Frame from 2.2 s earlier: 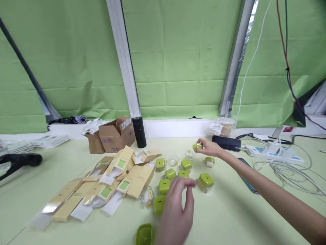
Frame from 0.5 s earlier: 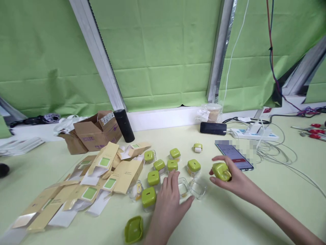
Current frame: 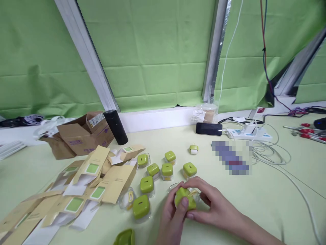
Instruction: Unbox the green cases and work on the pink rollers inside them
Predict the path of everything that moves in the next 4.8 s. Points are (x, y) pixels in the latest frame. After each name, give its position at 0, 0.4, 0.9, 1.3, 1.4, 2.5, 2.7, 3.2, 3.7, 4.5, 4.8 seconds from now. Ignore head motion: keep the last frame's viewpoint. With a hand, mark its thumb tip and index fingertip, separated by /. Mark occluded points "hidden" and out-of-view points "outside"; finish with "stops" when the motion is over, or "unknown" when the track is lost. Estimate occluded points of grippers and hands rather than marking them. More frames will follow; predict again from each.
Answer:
green case lid: (184, 199) (175, 205) (176, 209) (177, 209) (179, 210) (181, 206) (183, 198) (186, 178) (193, 174) (175, 188) (177, 188)
pink roller: hidden (176, 219) (179, 225) (183, 227) (185, 228) (185, 222) (184, 219) (186, 192) (178, 197) hidden hidden
metal pry tool with red grip: hidden (224, 197) (213, 220) (214, 235) (214, 232) (214, 205) (214, 201) (201, 181) (208, 182) (216, 193) (210, 202)
left hand: (183, 197)/(184, 185) (163, 200)/(184, 208) (164, 204)/(185, 211) (175, 214)/(190, 220) (178, 216)/(193, 222) (187, 230)/(187, 218) (190, 236)/(189, 209) (191, 198)/(180, 167) (181, 200)/(178, 181) (171, 183)/(177, 184) (170, 185)/(177, 174)
right hand: (189, 218)/(182, 188) (226, 177)/(203, 187) (204, 231)/(198, 238) (203, 233)/(186, 219) (204, 233)/(187, 217) (208, 228)/(191, 220) (204, 202)/(196, 200) (185, 183)/(182, 171) (194, 179)/(190, 169) (242, 201)/(200, 182) (206, 206)/(198, 208)

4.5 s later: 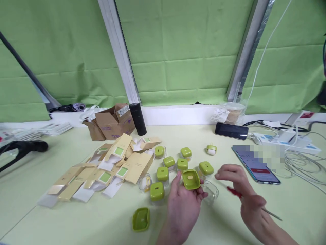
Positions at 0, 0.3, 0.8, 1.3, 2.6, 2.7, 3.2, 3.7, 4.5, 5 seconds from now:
green case lid: (191, 180) (193, 180) (196, 184) (195, 190) (201, 199) (191, 191) (189, 182) (195, 190) (192, 188) (189, 184)
green case lid: (211, 148) (211, 148) (211, 148) (211, 148) (211, 148) (211, 148) (211, 148) (211, 148) (214, 142) (207, 180)
pink roller: (212, 152) (212, 152) (212, 152) (212, 152) (212, 152) (212, 152) (212, 152) (212, 152) (223, 143) (206, 194)
metal pry tool with red grip: (236, 193) (229, 200) (230, 204) (223, 219) (232, 211) (234, 203) (214, 189) (219, 166) (224, 141) (227, 164)
left hand: (187, 175)/(193, 176) (186, 176)/(193, 168) (190, 181)/(193, 169) (187, 185)/(193, 177) (195, 190)/(194, 179) (184, 182)/(183, 173) (196, 187)/(190, 171) (200, 201)/(202, 183) (200, 200)/(199, 179) (195, 172)/(208, 168)
right hand: (269, 206)/(218, 179) (225, 203)/(214, 203) (217, 203)/(211, 205) (209, 215)/(209, 221) (209, 202)/(206, 204) (209, 192)/(206, 195) (202, 184)/(199, 186) (216, 141)/(216, 143) (214, 141)/(217, 140) (218, 175)/(206, 165)

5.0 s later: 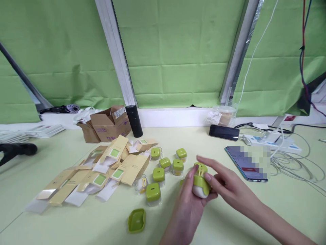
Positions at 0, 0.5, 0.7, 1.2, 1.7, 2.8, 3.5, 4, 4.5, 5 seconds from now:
green case lid: (201, 178) (190, 183) (191, 184) (199, 191) (202, 188) (215, 181) (200, 179) (201, 194) (203, 205) (205, 207)
pink roller: (199, 191) (190, 194) (192, 195) (200, 204) (203, 199) hidden hidden hidden (204, 186) (204, 186)
metal pry tool with red grip: (219, 164) (225, 213) (226, 215) (218, 212) (221, 209) (247, 177) (223, 173) (230, 194) (235, 200) (234, 199)
left hand: (190, 171)/(201, 168) (183, 177)/(197, 185) (186, 179)/(200, 192) (197, 194)/(204, 199) (213, 205)/(208, 193) (214, 188)/(217, 176) (210, 186)/(198, 171) (213, 207)/(203, 182) (207, 202)/(210, 206) (209, 200)/(214, 204)
right hand: (210, 173)/(200, 164) (218, 219)/(211, 221) (215, 218)/(210, 222) (217, 207)/(205, 193) (220, 212)/(213, 215) (233, 169)/(225, 165) (202, 175)/(200, 170) (204, 189)/(204, 195) (211, 199)/(212, 204) (211, 201)/(209, 206)

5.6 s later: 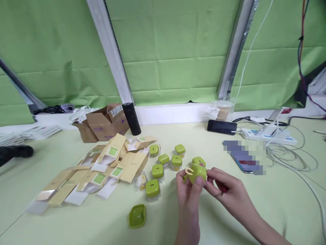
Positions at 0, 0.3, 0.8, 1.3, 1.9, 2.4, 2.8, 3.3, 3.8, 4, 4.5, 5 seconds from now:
green case lid: (183, 180) (183, 180) (183, 180) (183, 180) (183, 180) (183, 180) (183, 180) (183, 180) (183, 180) (183, 182) (197, 176) (208, 163)
green case lid: (197, 174) (202, 180) (202, 177) (201, 176) (215, 180) (208, 147) (202, 146) (202, 146) (199, 148) (198, 149) (201, 149) (205, 146)
clear case base: hidden hidden hidden hidden (183, 190) (183, 190) (183, 190) (183, 190) (183, 190) (183, 190) (197, 185) (198, 185)
clear case base: hidden hidden hidden hidden (216, 192) (210, 155) (204, 152) stops
metal pry tool with red grip: (216, 184) (225, 189) (222, 185) (219, 184) (227, 193) (215, 154) (220, 136) (196, 136) stops
green case lid: (138, 216) (138, 216) (138, 216) (138, 216) (139, 212) (141, 210) (134, 208) hidden hidden hidden hidden (170, 170)
clear case base: (141, 180) (141, 180) (141, 180) (141, 180) (141, 180) (141, 180) (141, 180) (141, 180) (144, 175) (152, 170) (173, 158) (174, 160)
green-lidded clear case: (153, 189) (153, 189) (153, 189) (153, 189) (153, 189) (153, 189) (153, 189) (153, 189) (156, 189) (166, 184) (183, 173) (194, 160)
green-lidded clear case: (158, 171) (158, 171) (158, 171) (158, 171) (158, 171) (158, 171) (158, 171) (158, 171) (156, 172) (165, 169) (183, 160) (184, 153)
green-lidded clear case: (164, 160) (164, 160) (164, 160) (164, 160) (164, 160) (164, 160) (164, 160) (164, 160) (164, 160) (163, 159) (172, 147) (173, 146)
green-lidded clear case: (177, 162) (177, 162) (177, 162) (177, 162) (177, 162) (177, 162) (177, 162) (177, 162) (177, 162) (177, 162) (191, 153) (192, 148)
green-lidded clear case: (199, 162) (199, 162) (199, 162) (199, 162) (199, 162) (199, 162) (199, 162) (199, 162) (199, 162) (196, 166) (199, 164) (199, 155)
left hand: (198, 176)/(194, 170) (199, 180)/(192, 167) (209, 182)/(203, 166) (205, 188)/(200, 172) (158, 209)/(149, 184) (143, 214)/(139, 198) (136, 215)/(133, 198) unknown
right hand: (203, 182)/(199, 183) (203, 180)/(207, 187) (214, 180)/(206, 177) (216, 189)/(200, 168) (220, 188)/(211, 173) (207, 153)/(207, 144) (211, 139)/(212, 135) (200, 136)/(199, 132) (192, 153)/(191, 149) (192, 153)/(192, 155) (197, 151)/(193, 147) (202, 158)/(196, 149)

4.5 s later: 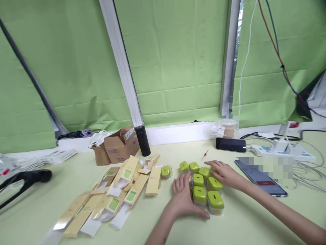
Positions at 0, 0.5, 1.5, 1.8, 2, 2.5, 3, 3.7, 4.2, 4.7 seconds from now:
green case lid: (215, 199) (224, 183) stops
clear case base: (216, 210) (226, 195) stops
green case lid: hidden (185, 193) (195, 200) (220, 231) stops
clear case base: (187, 178) (189, 181) (189, 181) (189, 181) (187, 180) (197, 203) (198, 203) hidden hidden (200, 202)
pink roller: (155, 206) (155, 206) (155, 206) (155, 206) (167, 204) (198, 201) (199, 202) hidden hidden hidden
green case lid: (166, 171) (171, 170) (182, 195) (178, 187) (172, 170) (180, 185) (182, 188) (201, 195) (205, 193) (206, 198)
green-lidded clear case: (200, 196) (208, 181) stops
green-lidded clear case: (198, 180) (199, 172) stops
green-lidded clear case: (215, 184) (215, 174) stops
left hand: (210, 219)/(188, 173) (174, 171)/(173, 166) (190, 198)/(184, 187) (184, 184)/(179, 181) (172, 166)/(174, 167) (180, 181)/(183, 181) (183, 185)/(188, 183) (195, 188)/(205, 193) (199, 192)/(203, 191) (203, 199)/(202, 201)
right hand: (210, 171)/(206, 166) (217, 179)/(210, 169) (200, 216)/(199, 212) (204, 203)/(205, 207) (193, 184)/(190, 180) (204, 207)/(201, 202) (204, 202)/(205, 204) (204, 193)/(203, 194) (209, 193)/(207, 194) (209, 195)/(208, 201)

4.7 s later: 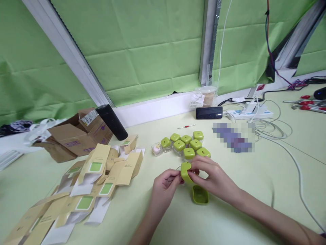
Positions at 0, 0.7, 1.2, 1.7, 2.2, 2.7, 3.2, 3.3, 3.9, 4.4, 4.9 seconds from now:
green case lid: (200, 195) (200, 195) (200, 195) (200, 195) (200, 195) (200, 196) (170, 157) (169, 157) (166, 160) stops
pink roller: hidden hidden hidden hidden hidden (183, 177) (183, 177) (183, 177) (183, 179) (185, 180) (193, 165)
green case lid: (186, 173) (188, 178) (185, 177) (190, 181) (193, 191) (148, 165) (156, 164) (157, 163) (169, 171) (171, 171) (169, 169)
left hand: (184, 176)/(183, 177) (186, 179)/(184, 180) (186, 180)/(183, 181) (183, 180)/(184, 183) (180, 180)/(183, 190) (144, 159)/(151, 157) (153, 160)/(156, 158) (154, 161)/(156, 159) (168, 171)/(168, 170) (172, 171)/(173, 170) (168, 169)/(168, 170)
right hand: (189, 171)/(188, 177) (189, 176)/(189, 184) (189, 188)/(184, 177) (188, 192)/(185, 170) (188, 202)/(187, 179) (205, 208)/(197, 187) (172, 165)/(165, 157) (170, 164)/(163, 158) (184, 182)/(184, 182) (192, 185)/(187, 180) (195, 167)/(195, 163)

